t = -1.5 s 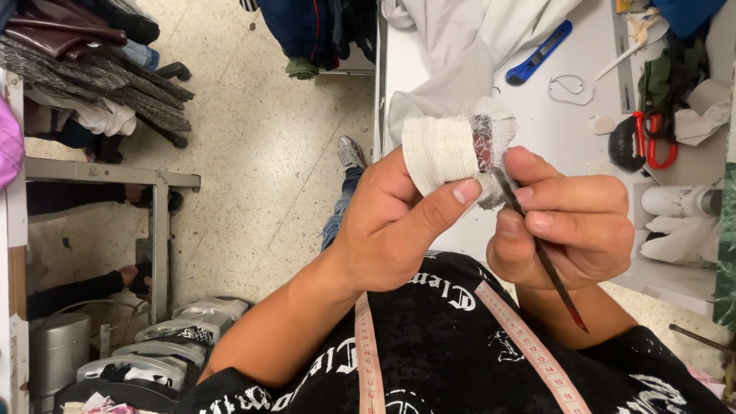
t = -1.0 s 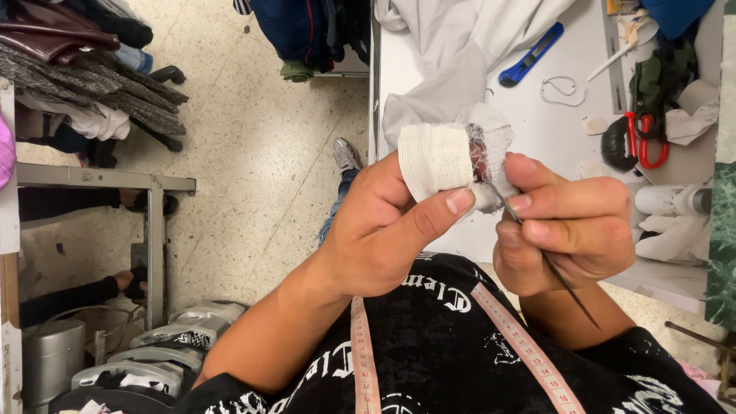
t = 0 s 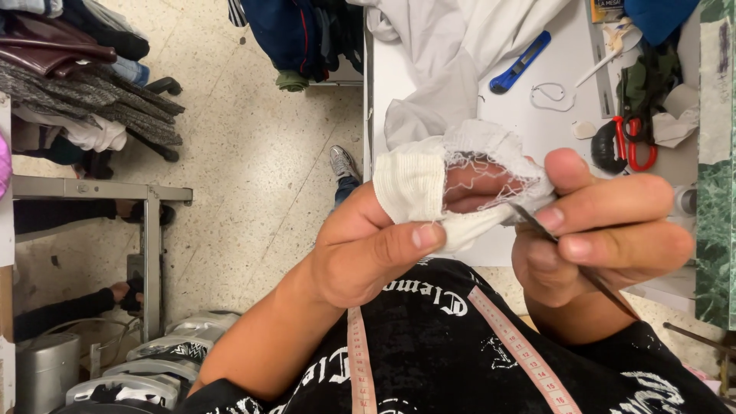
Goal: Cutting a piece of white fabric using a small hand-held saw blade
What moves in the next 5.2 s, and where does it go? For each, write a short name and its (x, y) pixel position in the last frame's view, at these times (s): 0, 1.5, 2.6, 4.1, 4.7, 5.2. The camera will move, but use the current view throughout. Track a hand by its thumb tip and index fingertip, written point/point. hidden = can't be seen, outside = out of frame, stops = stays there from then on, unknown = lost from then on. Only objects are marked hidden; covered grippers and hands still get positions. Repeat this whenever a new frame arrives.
small saw blade with red end: (574, 260) (517, 196) (522, 208) (535, 294) (566, 290) (562, 288)
left hand: (435, 232)/(486, 181) (466, 236)/(442, 210) (416, 195)/(422, 205) (476, 239)/(499, 217) (457, 249)/(475, 194) (458, 250)/(480, 192)
right hand: (550, 242)/(588, 243) (462, 148)/(485, 160) (438, 174)/(474, 178) (498, 263)/(529, 266) (548, 269)/(580, 265) (519, 262)/(560, 264)

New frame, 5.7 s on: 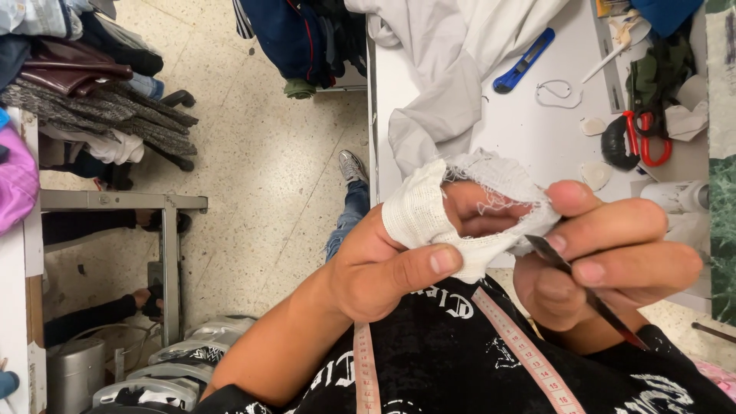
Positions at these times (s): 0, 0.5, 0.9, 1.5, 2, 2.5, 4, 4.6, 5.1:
small saw blade with red end: (585, 292) (573, 296) (617, 242) (526, 211) (549, 320) (552, 286) (578, 287) (600, 281) (581, 280)
left hand: (453, 259)/(501, 202) (454, 271)/(504, 206) (440, 248)/(460, 233) (449, 207)/(457, 197) (455, 201)/(457, 203) (478, 223)/(492, 202) (479, 245)/(498, 207) (464, 252)/(519, 196) (462, 250)/(514, 191)
right hand: (561, 262)/(583, 259) (533, 265)/(569, 271) (623, 242)/(599, 197) (455, 169)/(490, 176) (513, 308)/(476, 295) (520, 252)/(554, 249) (546, 265)/(567, 265) (599, 278)/(614, 253) (555, 262)/(582, 255)

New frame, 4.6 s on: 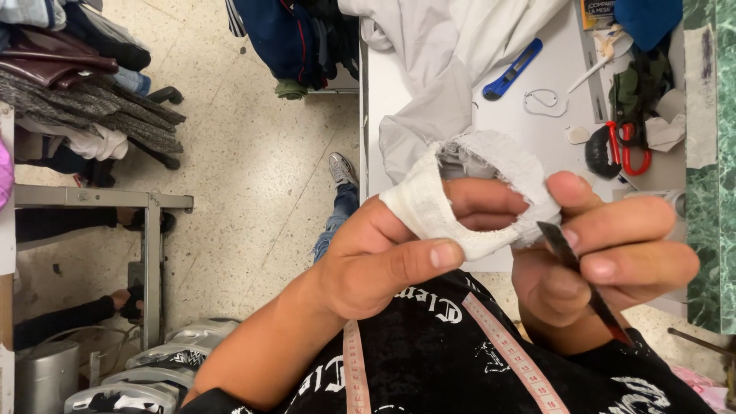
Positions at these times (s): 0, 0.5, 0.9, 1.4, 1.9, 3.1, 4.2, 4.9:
white garment with ribbed cuff: (438, 102) (445, 101) (449, 99) (447, 100) (459, 100) (420, 138) (474, 133) (496, 149)
small saw blade with red end: (584, 283) (567, 282) (581, 292) (553, 298) (520, 241) (480, 297) (560, 265) (626, 348)
left hand: (454, 252)/(508, 198) (452, 250)/(503, 193) (440, 308)/(539, 207) (430, 313)/(480, 286) (415, 241)/(435, 190) (395, 289)/(381, 294) (504, 292)/(482, 299) (554, 312)/(544, 318)
right hand: (584, 280)/(598, 256) (541, 263)/(567, 257) (580, 290)/(595, 283) (544, 277)/(556, 285) (447, 198)/(458, 206) (425, 228)/(457, 252) (468, 226)/(502, 235) (584, 316)/(635, 337)

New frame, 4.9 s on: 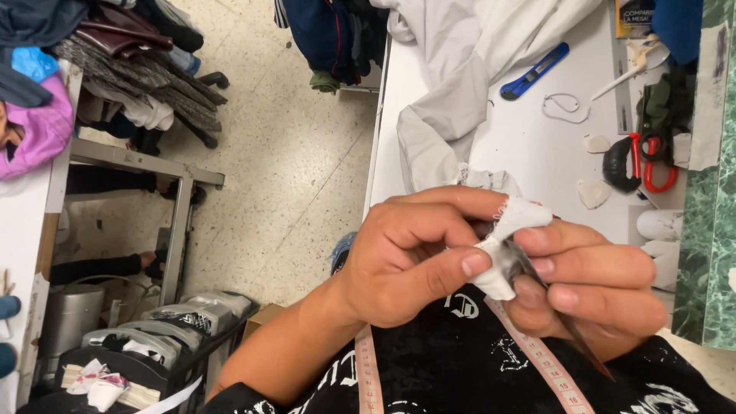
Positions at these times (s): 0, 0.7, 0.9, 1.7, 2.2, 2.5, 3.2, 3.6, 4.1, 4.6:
white garment with ribbed cuff: (451, 101) (454, 105) (453, 105) (452, 108) (451, 109) (452, 108) (450, 109) (448, 111) (453, 104) (478, 98)
small saw blade with red end: (558, 310) (550, 306) (582, 315) (597, 322) (590, 316) (609, 317) (615, 308) (587, 302) (616, 245) (505, 220)
left hand: (482, 256)/(478, 269) (483, 281)/(468, 285) (469, 280)/(447, 291) (443, 301)/(419, 296) (441, 300)/(413, 289) (438, 302)/(414, 290) (417, 316)/(399, 301) (412, 321)/(400, 304) (412, 284)/(404, 277) (428, 253)/(421, 239)
right hand: (524, 278)/(569, 301) (510, 281)/(544, 299) (543, 284)/(582, 305) (535, 287)/(584, 312) (521, 282)/(557, 298) (543, 293)/(575, 304) (552, 286)/(583, 293) (517, 281)/(546, 293) (642, 248)/(607, 222) (452, 195)/(481, 201)

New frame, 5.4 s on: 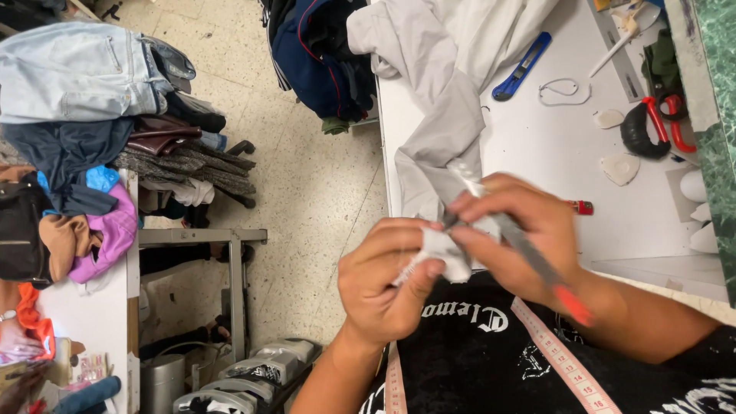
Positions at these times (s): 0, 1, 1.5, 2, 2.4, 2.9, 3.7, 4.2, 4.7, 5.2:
white garment with ribbed cuff: (449, 122) (420, 138) (416, 142) (414, 142) (412, 143) (413, 145) (414, 145) (411, 147) (408, 147) (421, 135)
small saw blade with red end: (523, 246) (533, 303) (538, 305) (543, 302) (549, 305) (553, 303) (555, 303) (557, 307) (559, 317) (530, 225)
left hand: (441, 265)/(447, 259) (452, 274)/(465, 279) (453, 275)/(455, 285) (452, 289)/(468, 286) (438, 295)/(460, 299) (432, 305)/(449, 312) (428, 318)/(437, 321) (416, 341)/(419, 341) (412, 346)/(415, 340) (424, 300)/(417, 297)
right hand: (450, 235)/(458, 218) (503, 288)/(525, 284) (508, 284)/(528, 281) (514, 289)/(541, 285) (515, 284)/(541, 289) (523, 287)/(553, 290) (525, 289)/(553, 290) (546, 299)/(569, 299) (522, 295)/(541, 302) (491, 242)/(500, 182)

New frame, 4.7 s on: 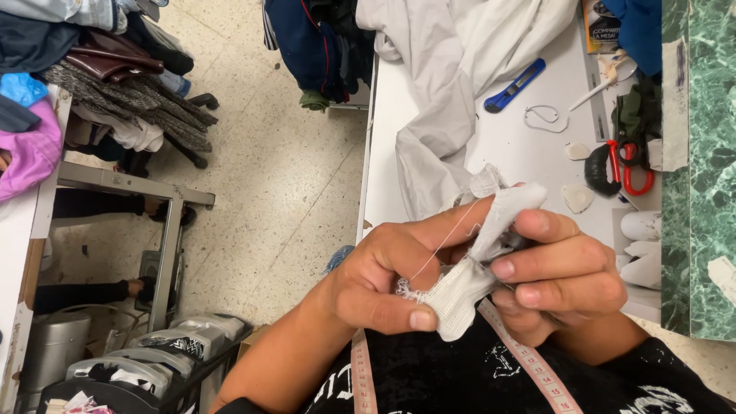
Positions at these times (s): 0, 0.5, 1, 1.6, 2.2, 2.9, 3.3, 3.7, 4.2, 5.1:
white garment with ribbed cuff: (442, 120) (450, 113) (451, 108) (453, 109) (444, 108) (434, 121) (440, 119) stops
small saw blade with red end: (550, 313) (533, 223) (507, 226) (540, 222) (594, 330) (552, 321) (563, 327) (565, 322) (530, 299) (620, 294)
left hand: (427, 320)/(416, 317) (424, 280)/(414, 278) (454, 217)/(426, 213) (464, 237)/(437, 249) (458, 225)/(460, 233) (469, 272)/(459, 274) (467, 292)/(439, 296) (451, 304)/(435, 299) (430, 329)/(433, 319) (424, 303)/(409, 298)
right hand: (516, 289)/(535, 297) (496, 233)/(508, 179) (451, 189)/(482, 195) (477, 168)/(517, 189) (599, 333)/(530, 301) (501, 291)/(533, 296) (498, 290)/(535, 308) (510, 289)/(554, 305) (518, 301)/(549, 313) (641, 309)/(619, 311)

